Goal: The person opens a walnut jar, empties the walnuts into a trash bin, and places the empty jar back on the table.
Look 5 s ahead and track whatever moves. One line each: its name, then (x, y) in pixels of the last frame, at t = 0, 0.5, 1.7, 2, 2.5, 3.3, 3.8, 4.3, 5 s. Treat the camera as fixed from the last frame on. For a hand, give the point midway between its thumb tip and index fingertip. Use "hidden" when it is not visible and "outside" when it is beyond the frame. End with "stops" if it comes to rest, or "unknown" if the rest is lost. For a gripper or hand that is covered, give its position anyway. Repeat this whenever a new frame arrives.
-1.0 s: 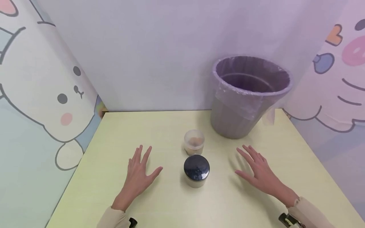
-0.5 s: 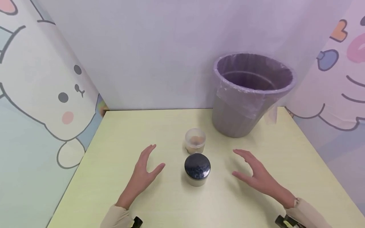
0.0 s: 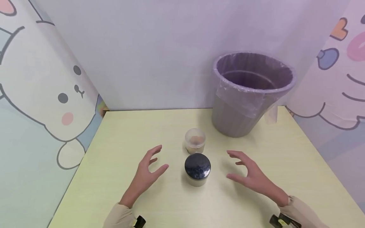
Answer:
clear plastic walnut jar: (197, 178) (197, 178) (197, 178) (196, 178) (198, 178) (208, 173) (213, 174) stops
round black jar lid: (197, 166) (197, 166) (197, 166) (197, 166) (198, 166) (201, 168) (199, 173) (196, 174) (195, 174)
left hand: (163, 157) (171, 159) (184, 161) (186, 162) (187, 164) (197, 174) (203, 179) stops
right hand: (229, 166) (220, 167) (201, 173) (199, 173) (201, 173) (207, 172) (207, 174) (205, 176) (204, 177)

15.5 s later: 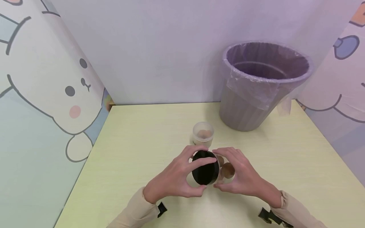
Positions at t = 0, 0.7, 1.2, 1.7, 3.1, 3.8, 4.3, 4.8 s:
round black jar lid: (205, 168) (205, 166) (206, 168) (203, 169) (189, 162) (180, 162) (176, 161) (173, 160)
left hand: (210, 176) (211, 174) (207, 179) (210, 175) (195, 167) (186, 165) (182, 164) (179, 163)

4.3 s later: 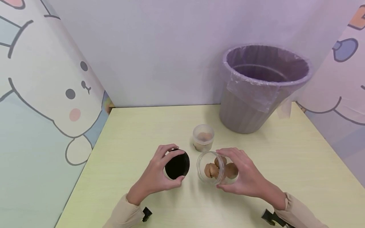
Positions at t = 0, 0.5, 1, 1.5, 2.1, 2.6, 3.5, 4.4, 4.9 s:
clear plastic walnut jar: (217, 169) (218, 169) (218, 168) (218, 168) (220, 167) (221, 166) (229, 160) (239, 151) (246, 143)
round black jar lid: (177, 165) (174, 163) (171, 162) (170, 162) (169, 165) (169, 167) stops
left hand: (183, 168) (180, 166) (178, 165) (177, 165) (175, 167) (175, 169) (178, 170) (177, 144) (181, 131)

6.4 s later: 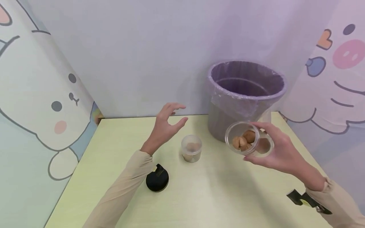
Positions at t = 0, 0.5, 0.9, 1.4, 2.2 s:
clear plastic walnut jar: (249, 141) (257, 135) (262, 131) (270, 120) (289, 102)
left hand: (185, 113) (193, 105) (203, 99) (210, 93) (228, 93)
right hand: (251, 144) (259, 138) (265, 135) (273, 125) (293, 106)

